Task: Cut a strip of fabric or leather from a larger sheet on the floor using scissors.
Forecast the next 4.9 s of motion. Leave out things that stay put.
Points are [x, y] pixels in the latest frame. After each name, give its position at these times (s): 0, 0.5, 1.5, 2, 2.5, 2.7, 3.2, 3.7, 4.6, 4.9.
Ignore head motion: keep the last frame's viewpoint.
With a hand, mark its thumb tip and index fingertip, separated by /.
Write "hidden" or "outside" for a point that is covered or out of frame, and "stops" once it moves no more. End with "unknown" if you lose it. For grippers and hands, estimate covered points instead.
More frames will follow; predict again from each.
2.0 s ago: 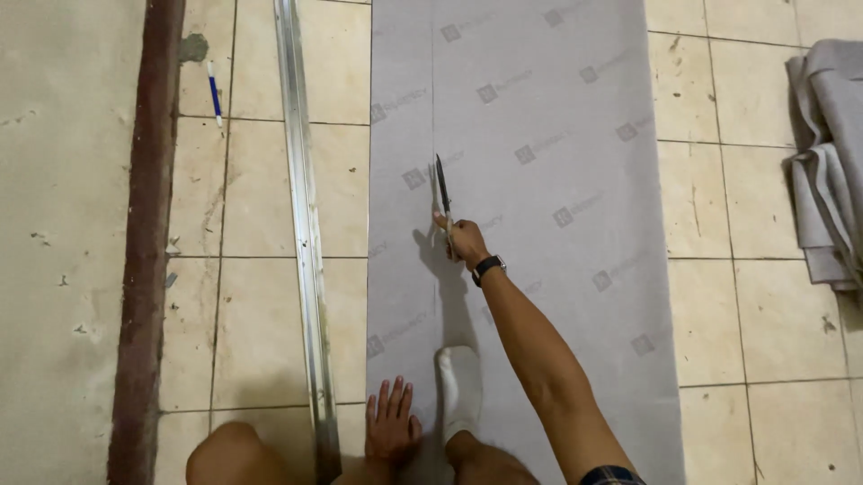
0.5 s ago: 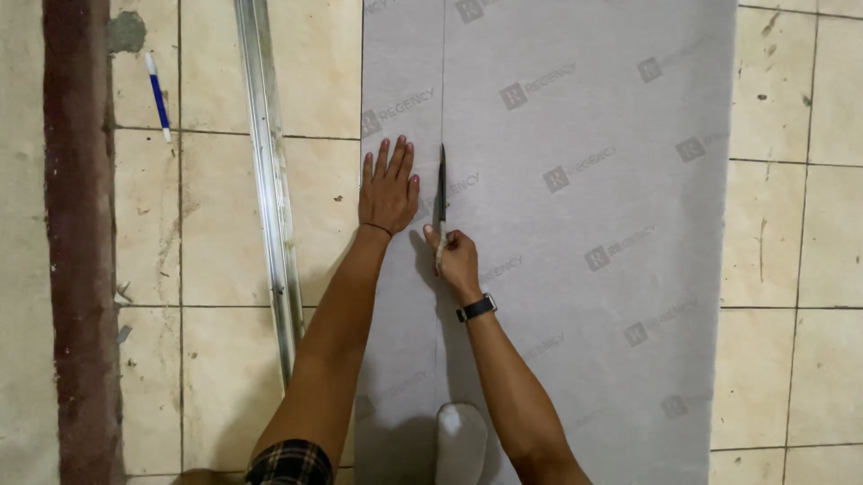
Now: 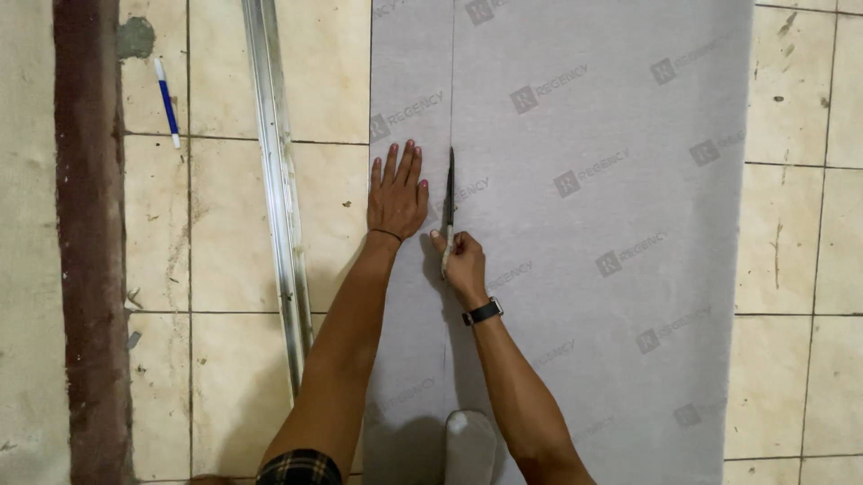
large black-bladed scissors: [449, 218] [451, 205] [452, 163] [454, 146] [455, 130] [455, 113] [456, 93] [454, 80] [456, 51] [455, 37]
right hand: [433, 231]/[450, 256] [437, 216]/[452, 241] [438, 171]/[451, 198] [439, 151]/[452, 180] [439, 137]/[452, 166] [440, 117]/[453, 149] [442, 98]/[454, 128] [437, 85]/[454, 115] [438, 55]/[453, 84] [438, 42]/[453, 71]

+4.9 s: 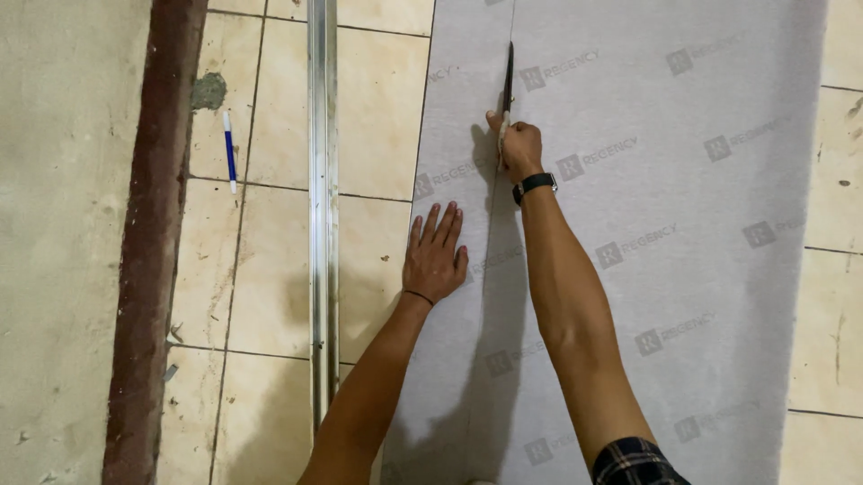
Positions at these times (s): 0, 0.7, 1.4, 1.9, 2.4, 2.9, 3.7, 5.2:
large black-bladed scissors: [507, 108] [510, 117] [613, 463] [617, 470] [620, 478] [641, 475] [496, 207] outside
long silver metal rail: [324, 221] [324, 221] [313, 201] [275, 178] [248, 170] [271, 55] stops
left hand: [463, 249]/[458, 210] [463, 249]/[458, 211] [368, 425]/[324, 407] [290, 447]/[269, 445] [234, 365]/[212, 371] [334, 210]/[314, 167] [363, 220]/[355, 182] outside
right hand: [490, 112]/[502, 139] [501, 116]/[505, 151] outside unknown

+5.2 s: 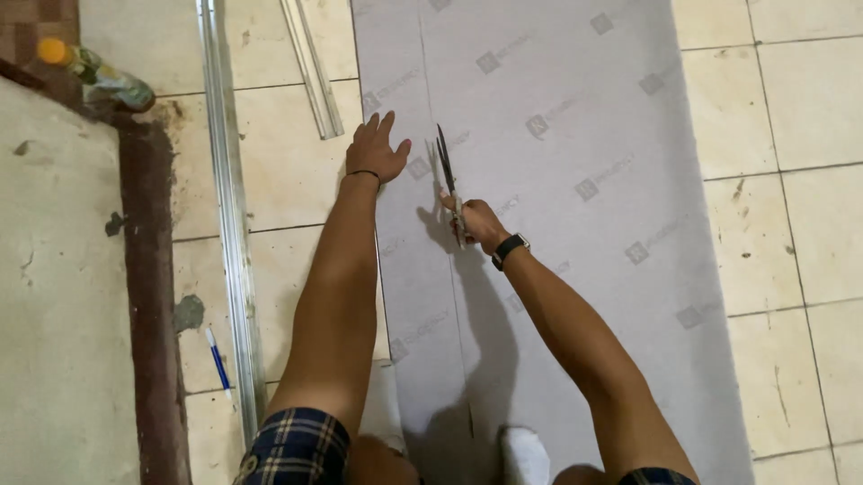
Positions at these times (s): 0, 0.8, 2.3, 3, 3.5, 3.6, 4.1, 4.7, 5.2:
large black-bladed scissors: [452, 190] [463, 202] [489, 283] [482, 319] [487, 319] [487, 326] [467, 294] [452, 236] [450, 234]
left hand: [409, 143]/[389, 110] [416, 112]/[398, 78] [415, 102]/[403, 75] stops
right hand: [445, 195]/[454, 222] [456, 205]/[466, 230] [487, 288]/[499, 304] [477, 335]/[492, 346] [486, 334]/[501, 344] [489, 340]/[505, 351] [463, 309]/[474, 321] [445, 251]/[453, 260] [440, 250]/[454, 261]

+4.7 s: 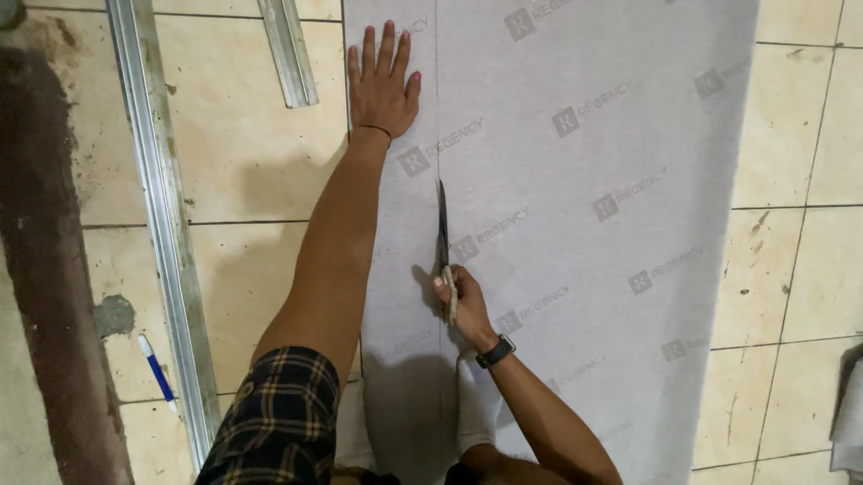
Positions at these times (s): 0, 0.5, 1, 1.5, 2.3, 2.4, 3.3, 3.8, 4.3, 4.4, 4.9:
large black-bladed scissors: [445, 257] [443, 255] [442, 244] [444, 230] [443, 205] [443, 201] [440, 169] [441, 149] [439, 129] [438, 128] [438, 110]
right hand: [436, 278]/[443, 285] [430, 275]/[444, 287] [427, 261]/[443, 276] [428, 249]/[448, 265] [427, 224]/[443, 241] [427, 218]/[443, 235] [426, 186]/[441, 207] [425, 166]/[440, 188] [423, 144]/[438, 166] [423, 144]/[438, 165] [420, 126]/[437, 149]

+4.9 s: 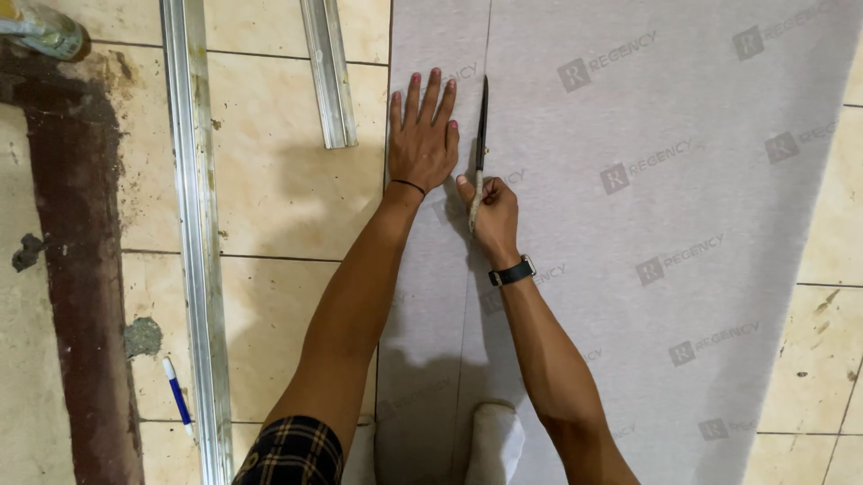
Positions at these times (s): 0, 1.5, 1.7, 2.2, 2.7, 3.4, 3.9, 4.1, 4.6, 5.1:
large black-bladed scissors: [480, 162] [484, 105] [486, 99] [486, 79] [491, 54] [491, 36] [491, 15] [494, 7] outside outside
right hand: [460, 176]/[475, 200] [466, 118]/[482, 145] [465, 112]/[480, 138] [467, 90]/[482, 121] [471, 66]/[485, 100] [472, 48]/[491, 80] [474, 23]/[493, 58] [476, 16]/[495, 51] [473, 2]/[496, 39] outside/[495, 19]

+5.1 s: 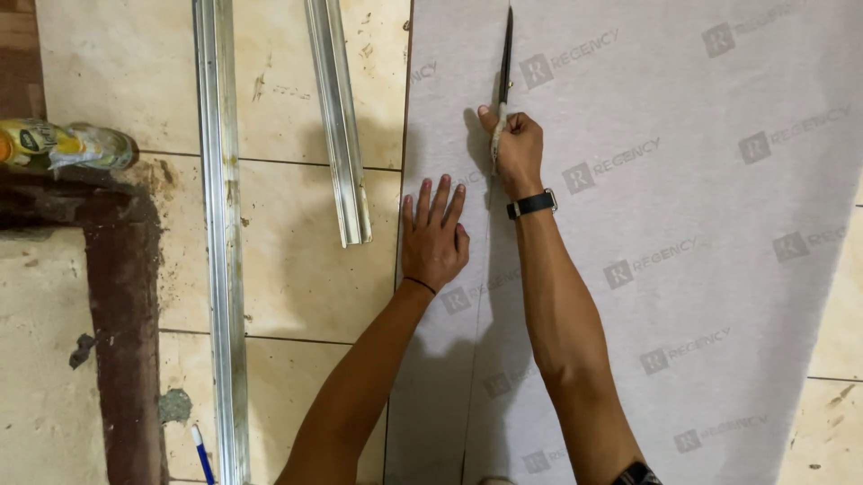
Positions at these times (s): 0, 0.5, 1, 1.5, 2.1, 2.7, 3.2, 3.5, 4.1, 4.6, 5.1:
large black-bladed scissors: [503, 96] [506, 75] [510, 51] [511, 33] [515, 15] outside outside outside outside [507, 162] [566, 361]
left hand: [458, 228]/[461, 186] [458, 227]/[460, 185] [459, 228]/[462, 185] [458, 226]/[461, 184] [460, 227]/[462, 183] [460, 228]/[463, 185] [460, 229]/[463, 184] [460, 229]/[462, 185] [460, 227]/[463, 184] [468, 232]/[459, 187] [484, 266]/[457, 209]
right hand: [483, 107]/[502, 136] [485, 85]/[507, 115] [488, 63]/[510, 94] [489, 45]/[512, 76] [493, 28]/[517, 59] outside/[518, 36] outside/[522, 15] outside/[524, 5] outside/[522, 9] [496, 185]/[500, 204] [542, 393]/[582, 392]

